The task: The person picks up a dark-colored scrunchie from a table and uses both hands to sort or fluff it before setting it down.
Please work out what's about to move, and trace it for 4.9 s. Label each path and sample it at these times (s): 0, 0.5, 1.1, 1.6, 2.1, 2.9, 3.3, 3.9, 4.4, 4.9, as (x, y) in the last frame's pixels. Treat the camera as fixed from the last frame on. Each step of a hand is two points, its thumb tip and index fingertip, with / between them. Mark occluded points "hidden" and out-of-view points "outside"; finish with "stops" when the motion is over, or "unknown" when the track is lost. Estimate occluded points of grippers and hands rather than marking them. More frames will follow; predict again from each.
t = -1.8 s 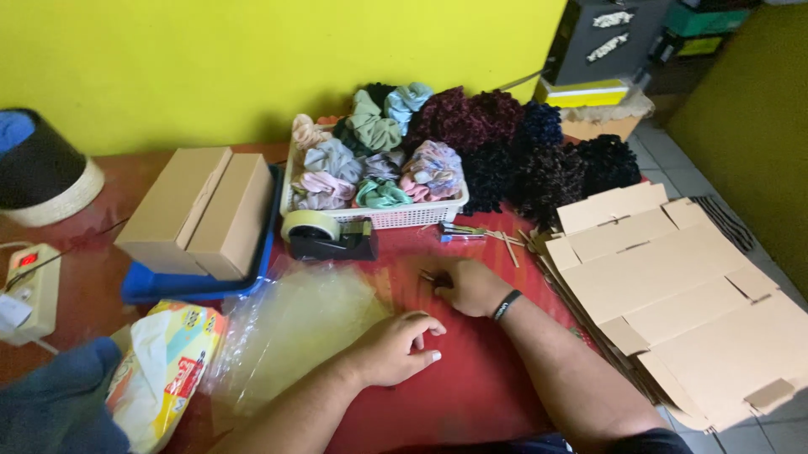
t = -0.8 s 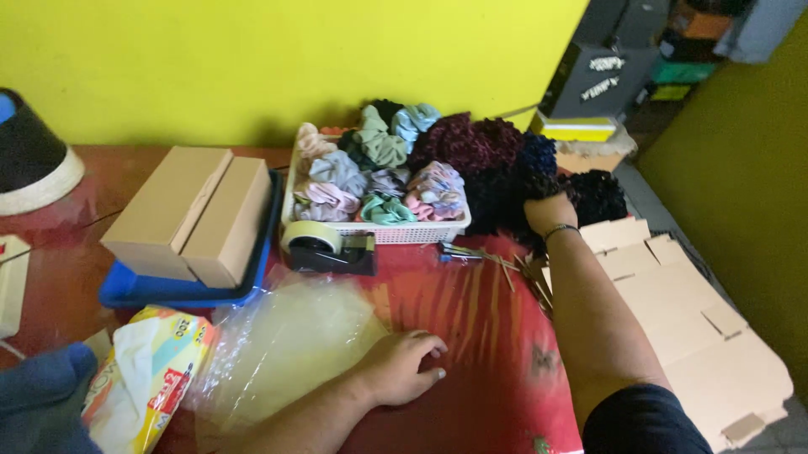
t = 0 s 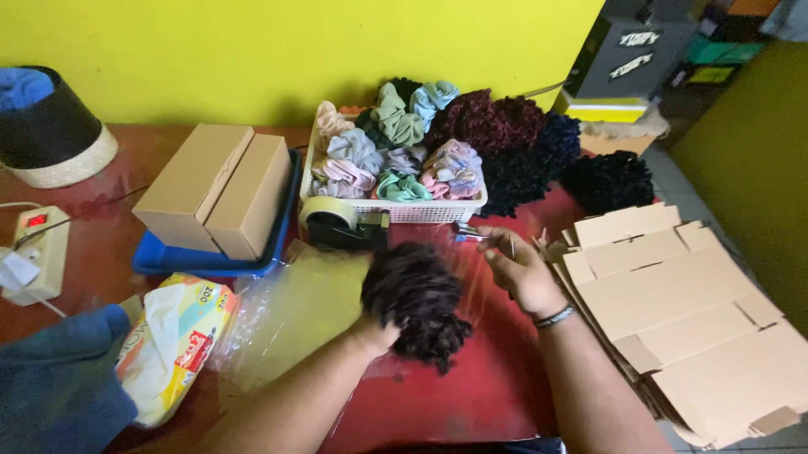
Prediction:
dark brown ruffled scrunchie: (414, 300) (430, 299) (428, 301) (432, 328) (429, 325) (437, 334) (441, 336) stops
small black thread snips: (502, 246) (477, 265) (500, 260) (470, 288) (490, 256) (481, 278) (484, 278) (488, 277) (494, 271) (472, 285)
left hand: (430, 296)/(420, 252) (438, 304)/(421, 261) (435, 305)/(421, 273) (437, 302)/(429, 284) (412, 289)/(416, 275) (429, 297)/(433, 286) (434, 303)/(436, 293) stops
right hand: (487, 257)/(479, 235) (460, 267)/(459, 258) (481, 259)/(481, 253) (452, 294)/(454, 292) (480, 273)/(472, 254) (459, 285)/(460, 270) (465, 278)/(463, 280) (468, 271)/(466, 276) (476, 263)/(470, 268) (451, 288)/(451, 285)

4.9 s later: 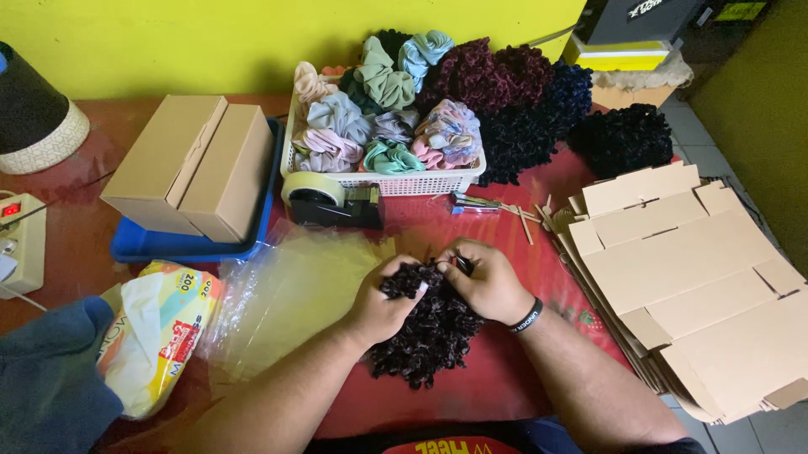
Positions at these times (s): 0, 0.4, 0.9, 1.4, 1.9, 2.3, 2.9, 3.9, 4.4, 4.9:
dark brown ruffled scrunchie: (424, 323) (424, 321) (425, 321) (424, 321) (427, 322) (424, 321) (428, 319) (422, 320) (425, 300) (421, 307)
small black thread snips: (460, 262) (464, 244) (463, 256) (454, 262) (467, 249) (448, 266) (463, 241) (442, 268) (468, 251) (450, 264)
left hand: (424, 286)/(423, 274) (420, 279)/(423, 263) (418, 280)/(422, 261) (419, 280)/(424, 262) (419, 281)/(424, 262) (420, 273)/(417, 265) (425, 278)/(423, 263) (419, 273)/(414, 258) (416, 280)/(426, 255) (407, 271)/(412, 265)
right hand: (438, 267)/(438, 264) (468, 245)/(444, 221) (451, 260)/(440, 240) (440, 264)/(434, 252) (454, 248)/(447, 243) (425, 289)/(426, 258) (466, 246)/(450, 219) (427, 283)/(424, 268) (452, 251)/(448, 223) (436, 269)/(427, 263)

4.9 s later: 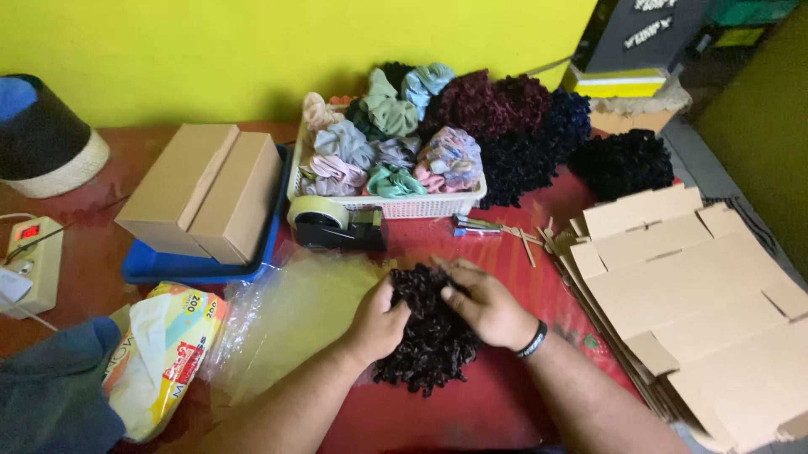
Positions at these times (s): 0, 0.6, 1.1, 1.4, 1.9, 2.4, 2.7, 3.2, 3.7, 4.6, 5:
small black thread snips: (454, 285) (471, 273) (471, 274) (462, 278) (457, 283) (458, 282) (455, 283) (454, 283) (454, 283) (466, 275) (461, 280)
right hand: (441, 290)/(431, 284) (452, 273)/(448, 258) (458, 273)/(449, 255) (453, 278)/(440, 264) (447, 283)/(435, 270) (448, 284)/(440, 270) (444, 285)/(436, 271) (445, 283)/(436, 270) (444, 284)/(435, 272) (455, 274)/(449, 265) (451, 280)/(442, 269)

